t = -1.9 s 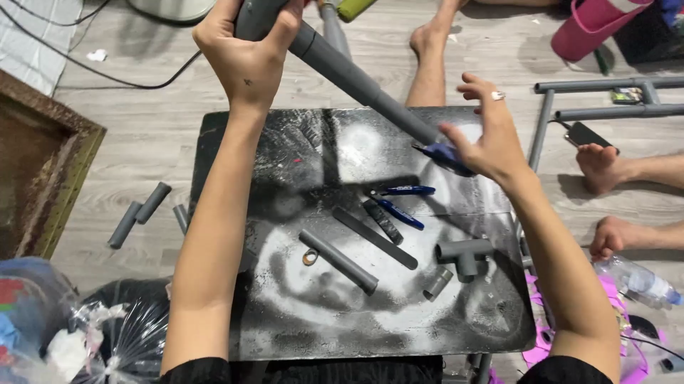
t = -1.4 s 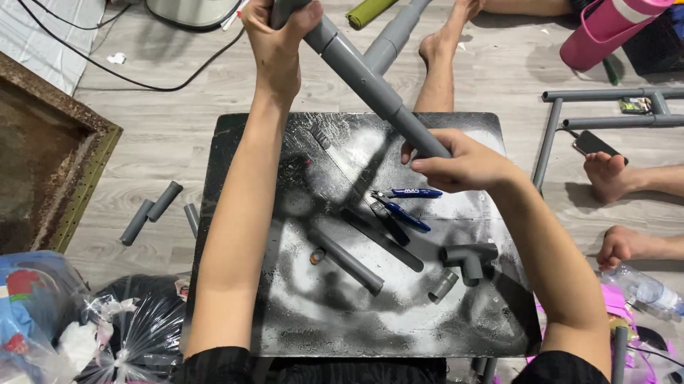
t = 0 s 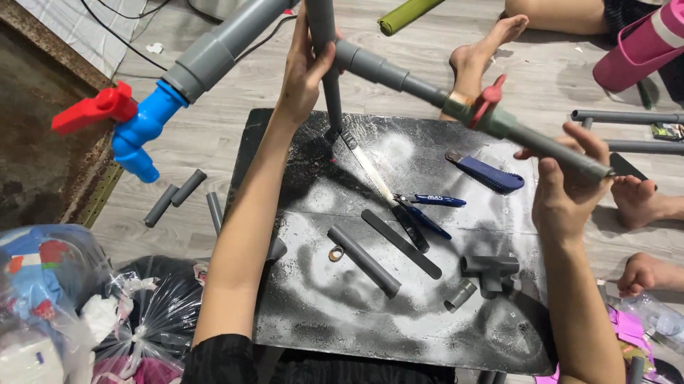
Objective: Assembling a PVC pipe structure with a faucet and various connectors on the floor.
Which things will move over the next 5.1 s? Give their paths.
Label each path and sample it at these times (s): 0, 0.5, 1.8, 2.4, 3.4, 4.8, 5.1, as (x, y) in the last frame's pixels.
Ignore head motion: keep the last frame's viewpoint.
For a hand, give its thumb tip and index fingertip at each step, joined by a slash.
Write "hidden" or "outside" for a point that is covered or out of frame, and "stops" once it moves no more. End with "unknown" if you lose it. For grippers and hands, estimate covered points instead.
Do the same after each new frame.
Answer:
gray PVC pipe assembly with blue faucet: (324, 43) (316, 55) (337, 61) (326, 59) (337, 64) (242, 52) (242, 54)
pipe section with red-handled valve: (481, 115) (480, 122) (484, 138) (479, 125) (501, 134) outside outside
left hand: (336, 44)/outside (321, 70)/(337, 46) (342, 78)/(352, 52) (331, 73)/(346, 49) (346, 82)/(355, 51) (269, 50)/(264, 64) (269, 55)/(264, 70)
right hand: (544, 162)/(572, 124) (553, 163)/(561, 139) (491, 177)/(486, 185) (467, 192)/(465, 195) (406, 76)/(401, 68) outside outside

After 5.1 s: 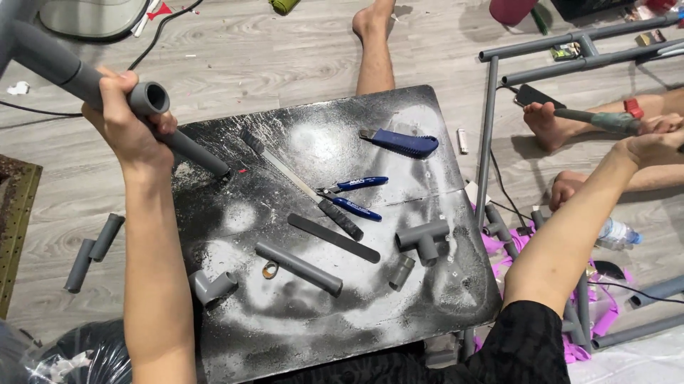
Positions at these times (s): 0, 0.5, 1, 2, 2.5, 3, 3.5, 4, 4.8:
gray PVC pipe assembly with blue faucet: (88, 83) (86, 81) (85, 82) (184, 85) (185, 84) (183, 84) (180, 83) (205, 88) (198, 121)
pipe section with red-handled valve: (625, 123) (617, 127) (606, 126) (389, 99) (384, 86) (387, 88) (350, 85) (339, 92) (342, 134)
left hand: (123, 76)/(124, 95) (124, 77)/(124, 91) (129, 81)/(130, 96) (223, 89)/(231, 100) (221, 86)/(228, 99) (214, 90)/(224, 100) (199, 73)/(215, 108) (218, 86)/(228, 110) (206, 122)/(218, 119)
right hand: outside/(668, 135) (677, 115)/(657, 112) (671, 120)/(652, 125) (285, 90)/(298, 94) (285, 83)/(297, 94) (280, 91)/(294, 98) (283, 120)/(270, 116) (381, 137)/(388, 127) (381, 137)/(379, 122)

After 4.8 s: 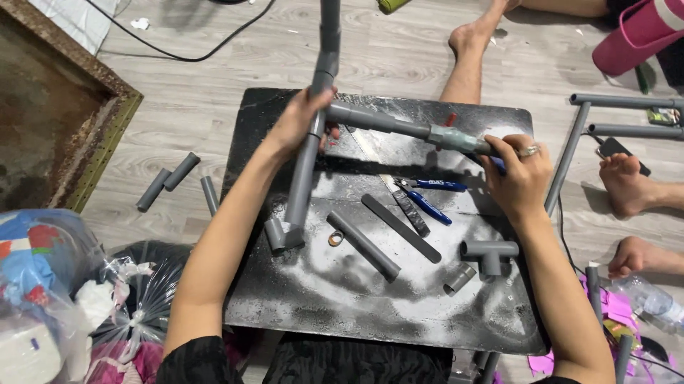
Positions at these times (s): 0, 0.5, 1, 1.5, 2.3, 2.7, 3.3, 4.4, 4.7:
gray PVC pipe assembly with blue faucet: (323, 85) (322, 94) (321, 102) (327, 100) (426, 70) (419, 46) (408, 26) (492, 65) (488, 118)
pipe section with red-handled valve: (444, 137) (439, 139) (440, 140) (448, 140) (581, 59) (523, 3) outside (440, 41) (427, 30)
left hand: (332, 87)/(336, 89) (324, 110)/(335, 95) (318, 114)/(334, 96) (324, 112)/(338, 100) (445, 48)/(436, 55) (446, 29)/(421, 20) (434, 22)/outside (401, 97)/(395, 53) (163, 136)/(158, 113)
right hand: (481, 150)/(486, 135) (479, 150)/(499, 136) (477, 150)/(500, 140) (483, 148)/(518, 134) (597, 129)/(641, 113) (556, 145)/(578, 129) (511, 146)/(514, 128) (493, 94)/(510, 51) (512, 98)/(491, 90)

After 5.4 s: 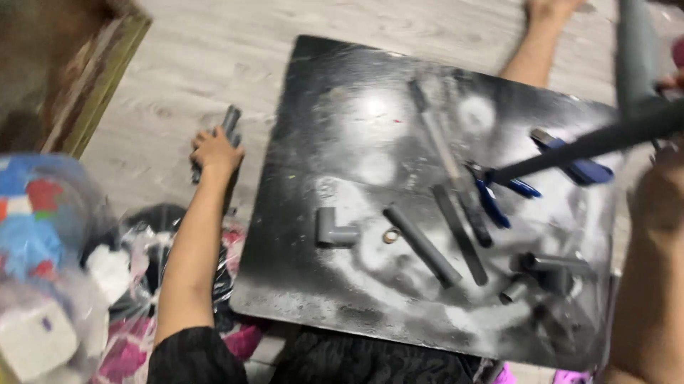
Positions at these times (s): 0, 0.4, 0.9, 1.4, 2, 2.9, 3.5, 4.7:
gray PVC pipe assembly with blue faucet: (636, 128) (681, 118) (682, 96) (678, 88) (659, 93) (679, 87) outside (555, 138)
pipe section with red-handled valve: (633, 27) (652, 90) hidden hidden hidden hidden hidden outside
short gray pipe with flared end: (229, 125) (194, 79) (548, 186) outside outside (455, 173) (423, 171) (461, 167)
bunch of gray pipe pieces: (208, 165) (244, 124) outside outside outside (507, 212) (457, 208) (603, 292)
left hand: (240, 148)/(216, 129) (205, 97)/(195, 80) (543, 208)/(592, 166) outside outside (426, 198)/(440, 166) (393, 202)/(407, 157) (598, 131)/(581, 119)
right hand: outside/(674, 78) (643, 122)/outside (629, 110)/outside (621, 102)/outside (608, 101)/outside (619, 93)/outside (662, 114)/outside (549, 162)/(559, 131)

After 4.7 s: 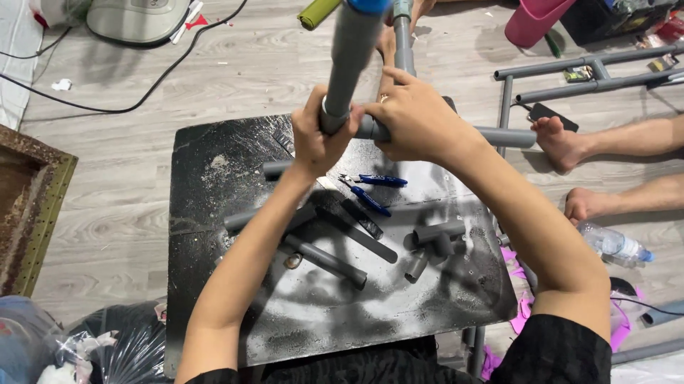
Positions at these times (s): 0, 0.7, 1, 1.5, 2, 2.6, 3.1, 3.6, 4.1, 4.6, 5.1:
gray PVC pipe assembly with blue faucet: (361, 123) (379, 134) (380, 142) (361, 139) (313, 118) (281, 140) (279, 141) (280, 141) (274, 137) stops
pipe section with red-handled valve: (403, 16) (429, 47) (425, 79) (401, 51) (368, 14) (378, 27) (381, 29) (379, 32) (367, 33) (369, 35) (359, 33)
short gray pipe with flared end: (283, 171) (320, 198) (322, 198) (334, 179) stops
left hand: (364, 108)/(351, 104) (316, 203)/(319, 187) (314, 200)/(316, 187) (351, 144)/(351, 120) (295, 111)/(279, 91) (252, 109)/(241, 100) (253, 109)/(242, 102) (252, 109)/(242, 101) (250, 107)/(240, 101) (251, 107)/(241, 100) (246, 104)/(235, 98)
right hand: (385, 142)/(376, 116) (401, 151)/(392, 125) (398, 156)/(390, 133) (377, 151)/(367, 127) (402, 162)/(401, 148) (394, 112)/(376, 46) (392, 112)/(382, 50) (389, 114)/(380, 51) (388, 115)/(372, 57) (384, 112)/(370, 56) (383, 123)/(359, 70)

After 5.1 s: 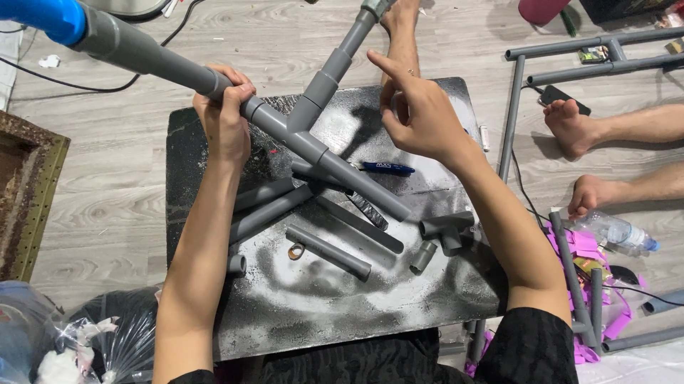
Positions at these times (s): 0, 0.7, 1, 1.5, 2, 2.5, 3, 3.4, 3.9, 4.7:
gray PVC pipe assembly with blue faucet: (276, 123) (253, 101) (246, 95) (234, 90) (226, 87) (240, 86) (260, 96) (270, 104) (279, 110) (284, 105)
pipe section with red-handled valve: (370, 13) (293, 29) (283, 36) (264, 30) (253, 29) (267, 26) (297, 31) (313, 39) (321, 43) (329, 39)
short gray pipe with flared end: (316, 175) (316, 175) (316, 175) (320, 177) (418, 166) (456, 162) (437, 157) (446, 154) (441, 163) (451, 157)
left hand: (248, 88)/(237, 82) (217, 77)/(210, 77) (208, 74)/(203, 71) (191, 71)/(188, 71) (184, 72)/(178, 72) (194, 61)/(193, 68) (207, 54)/(214, 73) (221, 55)/(225, 73) (238, 60)/(233, 74) (246, 54)/(236, 69)
right hand: (392, 111)/(370, 54) (427, 174)/(413, 131) (416, 181)/(394, 162) (352, 189)/(360, 166) (431, 170)/(446, 144) (478, 126)/(441, 130) (421, 160)/(422, 143) (414, 163)/(423, 128) (412, 161)/(422, 134) (427, 163)/(428, 137)

